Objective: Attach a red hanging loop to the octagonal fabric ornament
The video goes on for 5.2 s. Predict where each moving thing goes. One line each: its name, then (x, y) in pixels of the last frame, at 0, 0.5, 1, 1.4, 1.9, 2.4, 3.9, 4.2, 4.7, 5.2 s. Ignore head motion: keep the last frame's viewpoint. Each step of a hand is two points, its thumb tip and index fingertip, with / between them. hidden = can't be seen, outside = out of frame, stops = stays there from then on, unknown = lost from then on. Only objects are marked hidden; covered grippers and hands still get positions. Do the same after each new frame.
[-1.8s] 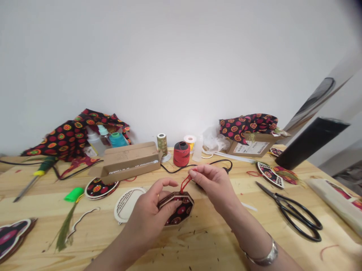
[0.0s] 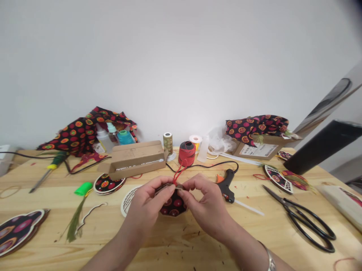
octagonal fabric ornament with red loop: (173, 200) (177, 192) (175, 194) (173, 196) (173, 196) (171, 198) (168, 199) (170, 200) (170, 199) (175, 196)
left hand: (175, 185)/(177, 182) (173, 183)/(171, 170) (176, 186)/(177, 172) (178, 186)/(180, 179) (178, 185)/(180, 182) (175, 187)/(177, 186) (173, 188)/(175, 186) (171, 188)/(173, 184) (171, 187)/(173, 184) (179, 189)/(179, 176)
right hand: (183, 191)/(183, 193) (189, 184)/(187, 186) (186, 188)/(184, 191) (185, 190)/(184, 193) (185, 190)/(183, 192) (183, 193)/(182, 195) (193, 173)/(192, 178) (178, 191)/(181, 180) (180, 193)/(174, 191) (186, 187)/(181, 185)

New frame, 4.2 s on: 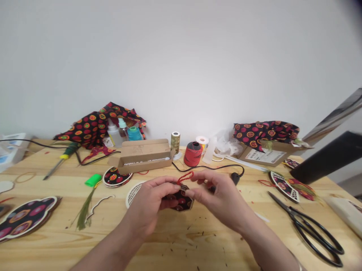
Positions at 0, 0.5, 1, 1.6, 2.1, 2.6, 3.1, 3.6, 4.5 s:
octagonal fabric ornament with red loop: (178, 197) (178, 196) (183, 193) (185, 192) (185, 194) (187, 197) (188, 205) (188, 226) (187, 228)
left hand: (180, 185)/(181, 182) (180, 184)/(181, 181) (187, 187)/(187, 174) (188, 185)/(191, 173) (188, 185)/(192, 179) (190, 188)/(194, 181) (193, 195)/(196, 191) (198, 217)/(203, 219) (197, 216)/(202, 220)
right hand: (187, 188)/(189, 178) (188, 191)/(183, 188) (193, 185)/(189, 183) (196, 182)/(192, 180) (196, 182)/(192, 181) (197, 182)/(192, 183) (201, 189)/(196, 192) (209, 203)/(200, 201) (206, 210)/(200, 214)

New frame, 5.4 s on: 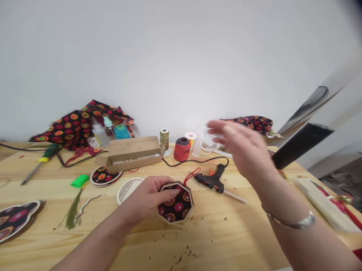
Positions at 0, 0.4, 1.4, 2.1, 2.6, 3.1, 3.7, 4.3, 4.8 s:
octagonal fabric ornament with red loop: (175, 202) (176, 194) (170, 219) (183, 198) (183, 204) (186, 205) (183, 208) stops
left hand: (183, 191)/(184, 193) (182, 181)/(186, 179) (172, 203)/(177, 192) (174, 188)/(178, 181) (174, 194)/(177, 189) (181, 205)/(166, 175) (187, 227)/(190, 194) (185, 227)/(185, 188) (182, 228)/(181, 188)
right hand: (221, 131)/(209, 126) (208, 188)/(204, 189) (184, 212)/(182, 212) (195, 190)/(192, 196) (194, 194)/(192, 200) (197, 195)/(196, 202) (194, 197)/(194, 205) (193, 199)/(193, 206) (196, 192)/(194, 207)

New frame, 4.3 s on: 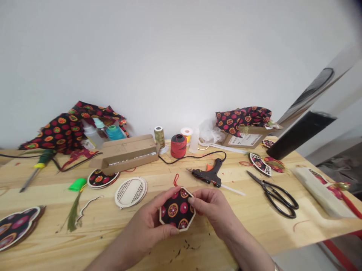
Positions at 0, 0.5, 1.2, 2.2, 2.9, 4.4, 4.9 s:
octagonal fabric ornament with red loop: (178, 209) (176, 210) (174, 211) (172, 202) (170, 166) (176, 199) (175, 200)
left hand: (180, 227)/(180, 188) (177, 227)/(176, 188) (177, 225)/(173, 189) (173, 217)/(172, 183) (157, 172)/(156, 155) (164, 200)/(168, 189) (159, 198)/(163, 187)
right hand: (187, 199)/(189, 205) (190, 192)/(189, 206) (185, 193)/(186, 205) (183, 189)/(182, 194) (185, 157)/(182, 162) (188, 189)/(184, 194) (189, 186)/(187, 192)

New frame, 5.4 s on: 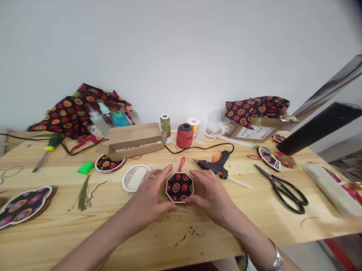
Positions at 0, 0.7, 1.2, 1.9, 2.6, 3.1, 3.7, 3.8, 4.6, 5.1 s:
black hot glue gun: (216, 166) (216, 166) (216, 166) (216, 166) (216, 166) (216, 167) (217, 166) (222, 166) (230, 163) (230, 163)
right hand: (187, 197)/(188, 173) (186, 201)/(185, 176) (185, 201)/(184, 179) (186, 200)/(184, 181) (186, 199)/(184, 181) (217, 175)/(215, 159) (226, 172)/(211, 153) (232, 170)/(215, 152) (204, 192)/(197, 172) (197, 178)/(190, 189)

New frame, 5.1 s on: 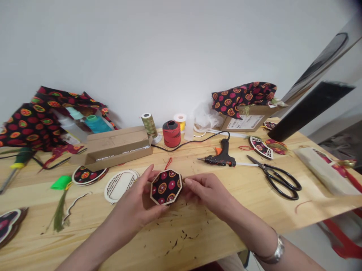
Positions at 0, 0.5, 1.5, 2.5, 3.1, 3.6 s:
left hand: (165, 199)/(154, 164) (166, 203)/(157, 166) (168, 200)/(160, 168) (165, 206)/(158, 172) (165, 204)/(161, 174) (166, 202)/(161, 173)
right hand: (184, 179)/(179, 192) (182, 170)/(172, 183) (194, 173)/(194, 187) (180, 201)/(171, 175) (174, 206)/(166, 177) (176, 205)/(167, 176)

